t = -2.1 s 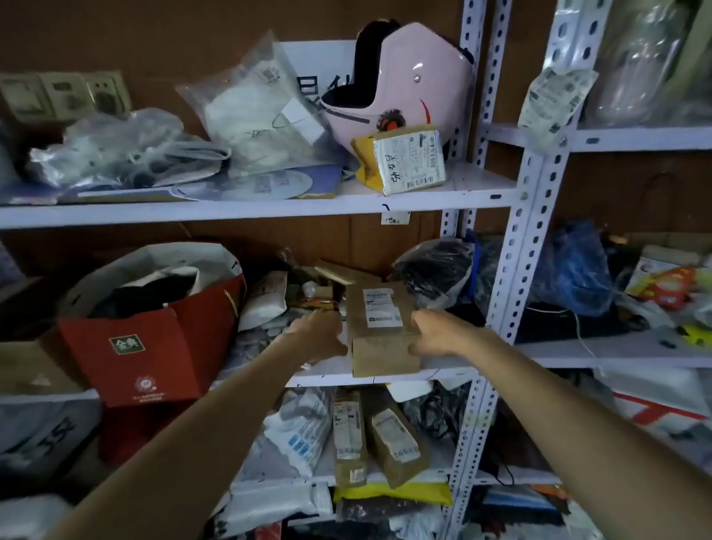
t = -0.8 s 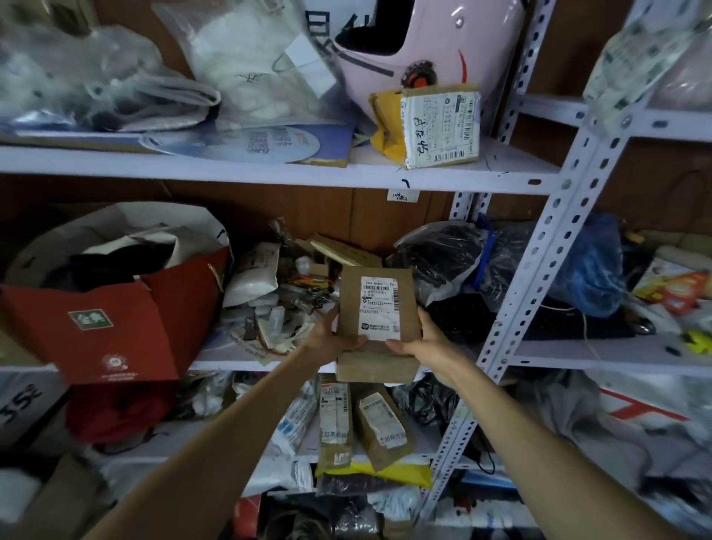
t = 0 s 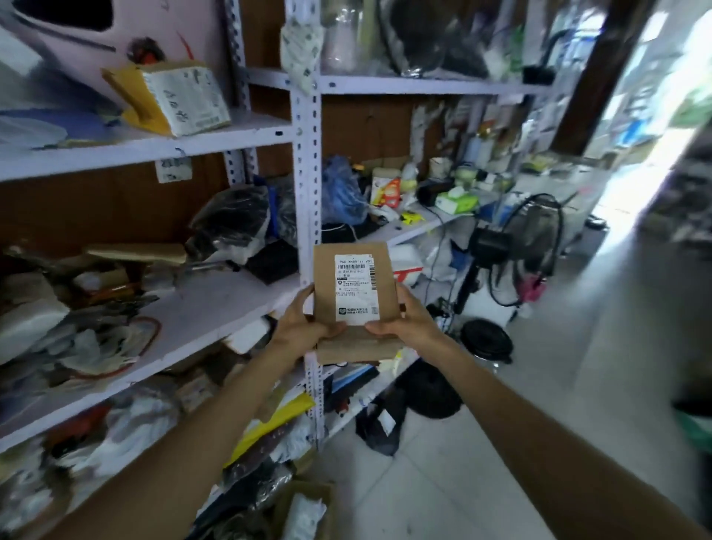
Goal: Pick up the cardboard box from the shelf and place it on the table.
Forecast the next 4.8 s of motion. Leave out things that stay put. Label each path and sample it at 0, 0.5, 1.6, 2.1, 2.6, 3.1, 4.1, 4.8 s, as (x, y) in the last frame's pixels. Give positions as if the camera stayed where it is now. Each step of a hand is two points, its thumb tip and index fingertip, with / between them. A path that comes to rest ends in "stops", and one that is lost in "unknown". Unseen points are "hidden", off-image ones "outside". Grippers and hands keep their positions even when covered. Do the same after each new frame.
brown cardboard box with white shipping label: (356, 298) outside hidden hidden hidden hidden hidden hidden
left hand: (350, 326)/(321, 285) outside unknown
right hand: (365, 331)/(378, 287) outside unknown

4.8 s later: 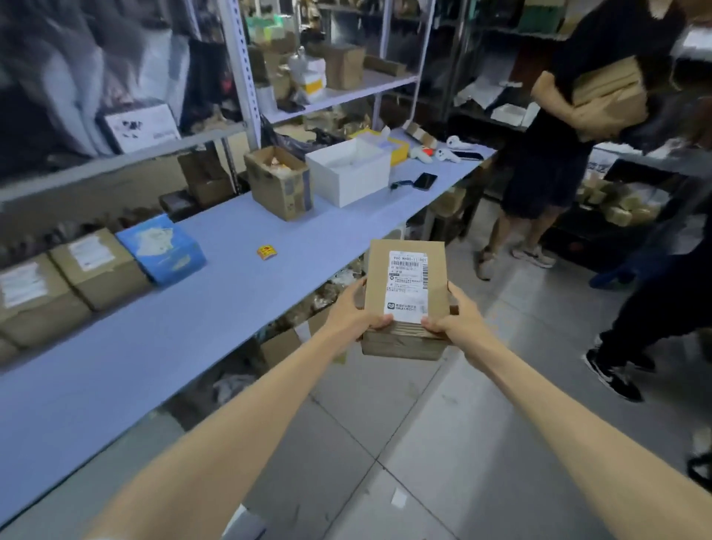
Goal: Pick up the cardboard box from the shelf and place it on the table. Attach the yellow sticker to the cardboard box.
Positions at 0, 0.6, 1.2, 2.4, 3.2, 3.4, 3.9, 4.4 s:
brown cardboard box with white shipping label: (406, 294) (251, 250) (193, 243) (180, 265) (184, 256) (183, 255) (186, 260) (188, 260)
left hand: (400, 320)/(368, 280) (254, 283)/(216, 263) (201, 270)/(167, 261) (183, 285)/(153, 283) (177, 273)/(157, 275) (175, 271)/(154, 273) (177, 272)/(155, 277) (175, 269)/(155, 271)
right hand: (423, 324)/(430, 282) (274, 271)/(272, 235) (223, 261)/(218, 236) (195, 267)/(202, 248) (198, 258)/(201, 249) (198, 258)/(203, 249) (213, 254)/(212, 252) (260, 261)/(257, 258)

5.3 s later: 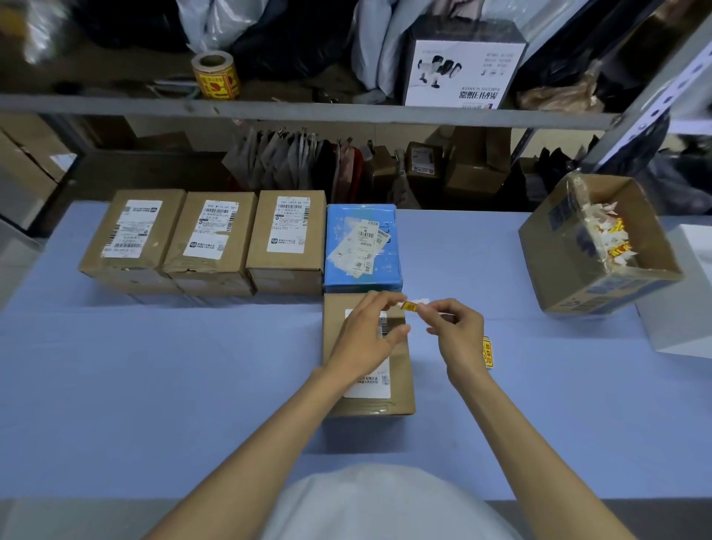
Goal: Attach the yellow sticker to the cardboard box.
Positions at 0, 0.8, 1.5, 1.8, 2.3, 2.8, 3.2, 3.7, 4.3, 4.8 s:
yellow fragile sticker: (411, 305) (389, 324) (384, 336) (395, 330) (393, 332) (377, 341) (377, 336) (375, 337) (398, 319) (389, 323)
white sticker backing paper: hidden hidden hidden hidden hidden (377, 340) (376, 336) (373, 338) (347, 329) (339, 328)
left hand: (409, 325)/(407, 298) (379, 315)/(381, 318) (364, 321)/(366, 324) (374, 335)/(376, 337) (373, 336)/(377, 338) (372, 328)/(376, 331) (369, 330)/(373, 334) (375, 320)/(369, 331) (340, 312)/(337, 325) (334, 308)/(341, 326)
right hand: (420, 303)/(424, 310) (387, 315)/(392, 315) (385, 325)/(385, 324) (396, 321)/(395, 312) (397, 319)/(401, 308) (383, 326)/(375, 324) (388, 323)/(381, 329) (383, 323)/(377, 331) (420, 313)/(412, 316) (412, 315)/(404, 318)

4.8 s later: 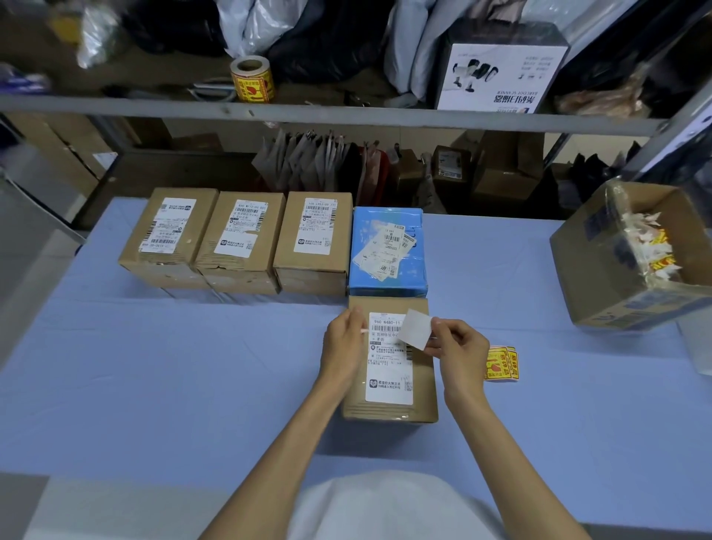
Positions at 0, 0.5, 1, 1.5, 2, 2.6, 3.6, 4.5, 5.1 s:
yellow fragile sticker: (415, 328) (414, 329) (412, 323) (404, 327) (400, 358) (389, 377) stops
white sticker backing paper: (364, 331) hidden hidden hidden hidden hidden hidden (377, 332) (408, 326)
left hand: (359, 310)/(366, 329) (387, 318)/(392, 323) (404, 322)/(400, 327) (389, 320)/(388, 324) (385, 355)/(382, 357) (378, 376)/(360, 361) (385, 381)/(383, 364) (377, 337)/(373, 322) (410, 322)/(409, 326)
right hand: (438, 321)/(430, 324) (434, 320)/(427, 326) (446, 320)/(422, 326) (423, 327)/(420, 331) (416, 357)/(418, 354) (404, 374)/(419, 361) (395, 380)/(397, 361) (381, 345)/(376, 320) (413, 324)/(406, 317)

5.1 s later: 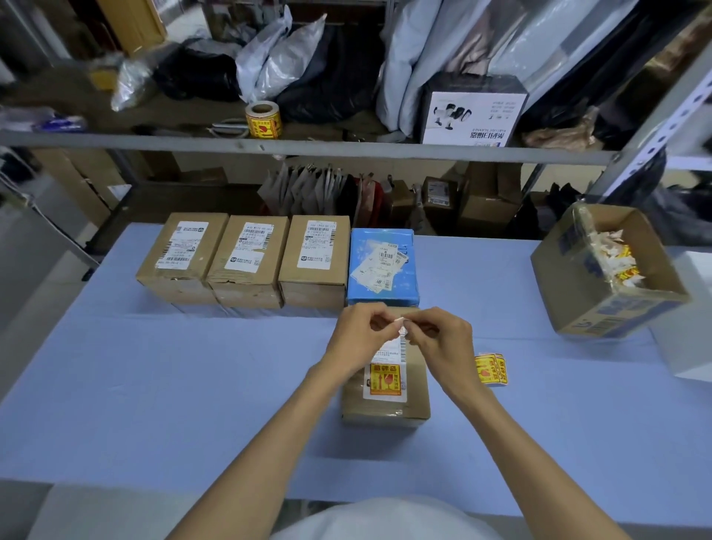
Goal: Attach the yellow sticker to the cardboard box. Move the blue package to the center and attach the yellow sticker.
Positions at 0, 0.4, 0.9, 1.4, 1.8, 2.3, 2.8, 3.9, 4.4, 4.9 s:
brown cardboard box with white shipping label: (386, 365) (386, 365) (386, 365) (386, 365) (386, 365) (386, 365) (383, 364) (494, 289) (474, 265) (473, 265)
white sticker backing paper: (400, 324) (412, 308) (457, 312) (618, 271) hidden hidden hidden hidden hidden hidden
left hand: (403, 320)/(401, 325) (405, 315)/(416, 301) (437, 318)/(459, 308) (569, 268)/(579, 265) (599, 242)/(603, 240) (415, 297)/(426, 283) (380, 365)/(354, 319) (496, 288)/(466, 259) (463, 261)/(451, 242) (436, 255)/(423, 240)
right hand: (405, 322)/(399, 316) (417, 309)/(411, 301) (461, 315)/(459, 314) (615, 274)/(621, 275) (651, 243)/(644, 242) (485, 280)/(475, 279) (409, 340)/(415, 323) (515, 293)/(524, 266) (490, 264)/(507, 245) (496, 261)/(509, 242)

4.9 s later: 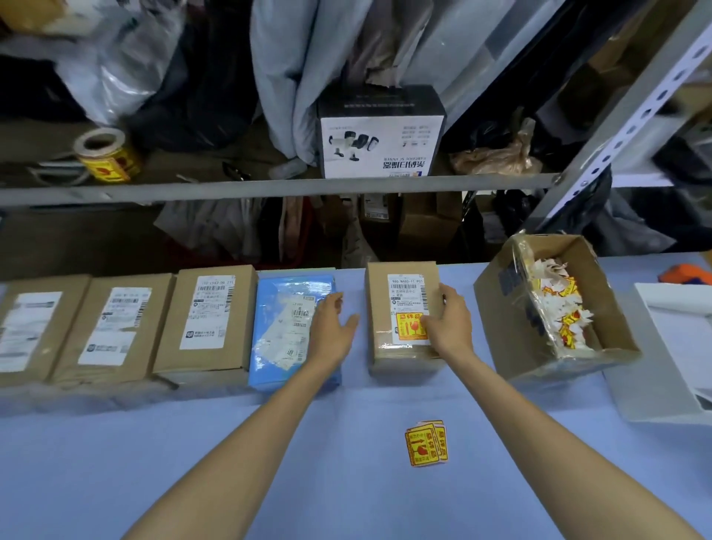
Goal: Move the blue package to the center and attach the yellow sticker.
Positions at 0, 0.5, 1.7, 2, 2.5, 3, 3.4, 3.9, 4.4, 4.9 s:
blue package with white labels: (291, 331) (297, 328) (305, 473) (307, 490) (305, 497) (306, 498) (306, 496) (303, 499) (303, 508) (303, 508)
yellow fragile sticker: (425, 443) (425, 443) (425, 443) (425, 443) (425, 443) (426, 442) (426, 436) (429, 440) (411, 430) (317, 467)
left hand: (355, 316)/(340, 294) (287, 349)/(263, 308) (280, 480)/(253, 473) (280, 501)/(258, 456) (272, 490)/(258, 463) (280, 467)/(258, 454) (276, 461)/(256, 452) (278, 463)/(256, 452) (274, 466)/(252, 432) (296, 454)/(300, 459)
right hand: (427, 315)/(442, 288) (319, 352)/(336, 327) (329, 470)/(355, 424) (333, 485)/(357, 433) (335, 487)/(353, 446) (417, 458)/(444, 453) (422, 456)/(443, 445) (425, 460)/(442, 446) (409, 432)/(408, 426) (316, 466)/(330, 450)

